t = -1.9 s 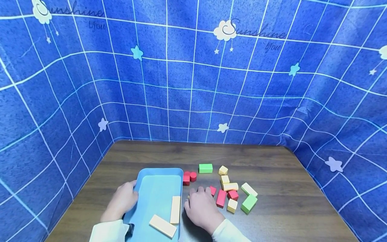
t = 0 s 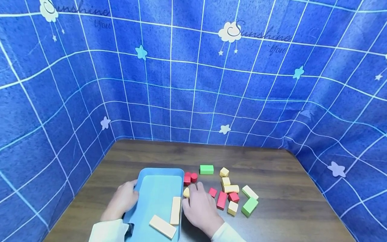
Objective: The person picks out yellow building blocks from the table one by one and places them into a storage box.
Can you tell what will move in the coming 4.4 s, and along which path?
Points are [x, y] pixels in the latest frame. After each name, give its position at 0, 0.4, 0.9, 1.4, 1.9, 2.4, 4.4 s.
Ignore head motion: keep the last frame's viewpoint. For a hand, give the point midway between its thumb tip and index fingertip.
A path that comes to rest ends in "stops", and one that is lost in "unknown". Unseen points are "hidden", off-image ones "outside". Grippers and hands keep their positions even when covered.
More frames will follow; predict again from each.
yellow cylinder block: [187, 193] [187, 192] [185, 191] [184, 190] [180, 191] [178, 192] [144, 181]
right hand: [183, 194] [184, 193] [183, 191] [181, 190] [177, 191] [174, 192] unknown

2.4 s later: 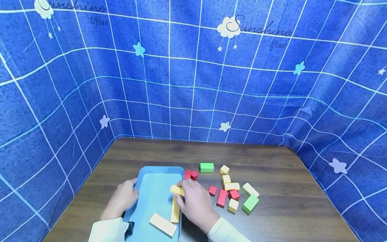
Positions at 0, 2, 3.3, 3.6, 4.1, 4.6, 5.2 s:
yellow cylinder block: [178, 191] [144, 180] stops

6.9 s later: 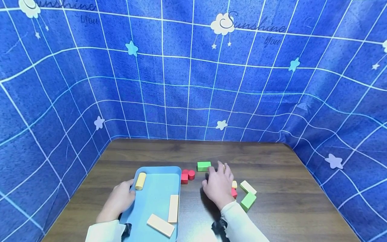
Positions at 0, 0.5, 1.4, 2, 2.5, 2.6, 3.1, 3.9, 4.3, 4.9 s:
small yellow cube block: [222, 168] [222, 168] [222, 168] [221, 168] [216, 168] [216, 168] [212, 169] [201, 172] [194, 175] [183, 183]
right hand: [203, 175] [205, 175] [206, 177] [208, 176] [210, 169] [210, 168] [206, 168] [194, 170] [188, 172] [177, 183]

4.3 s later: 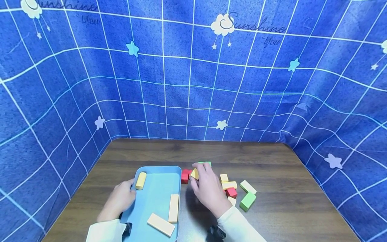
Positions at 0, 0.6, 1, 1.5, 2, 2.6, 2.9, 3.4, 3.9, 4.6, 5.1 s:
small yellow cube block: [195, 175] [184, 183] [180, 187] [175, 195] [173, 200] stops
right hand: [188, 172] [177, 182] [173, 187] [168, 196] [167, 201] [167, 202] [167, 202] [167, 202] [169, 196] [181, 185] [191, 180]

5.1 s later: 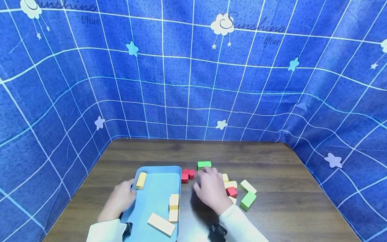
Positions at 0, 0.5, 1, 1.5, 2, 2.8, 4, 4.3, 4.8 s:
small yellow cube block: [224, 177] hidden hidden hidden hidden hidden hidden [215, 176] [211, 174]
right hand: [191, 180] [199, 178] [206, 176] [211, 176] [215, 180] [214, 181] [211, 178] [208, 176] [205, 174]

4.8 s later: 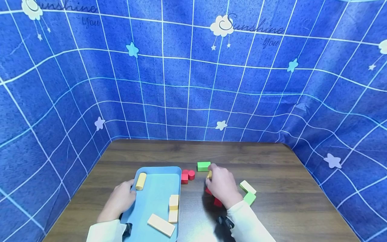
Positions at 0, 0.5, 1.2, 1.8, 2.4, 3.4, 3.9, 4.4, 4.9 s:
small yellow cube block: [174, 202] [174, 202] [174, 202] [174, 202] [174, 202] [170, 201] [168, 199] [164, 199] [136, 205]
small yellow cube block: [210, 175] [203, 177] [194, 183] [187, 190] [182, 194] [175, 198] [173, 199] [171, 201] [164, 202]
right hand: [204, 174] [198, 176] [188, 183] [181, 190] [175, 196] [170, 199] [167, 199] stops

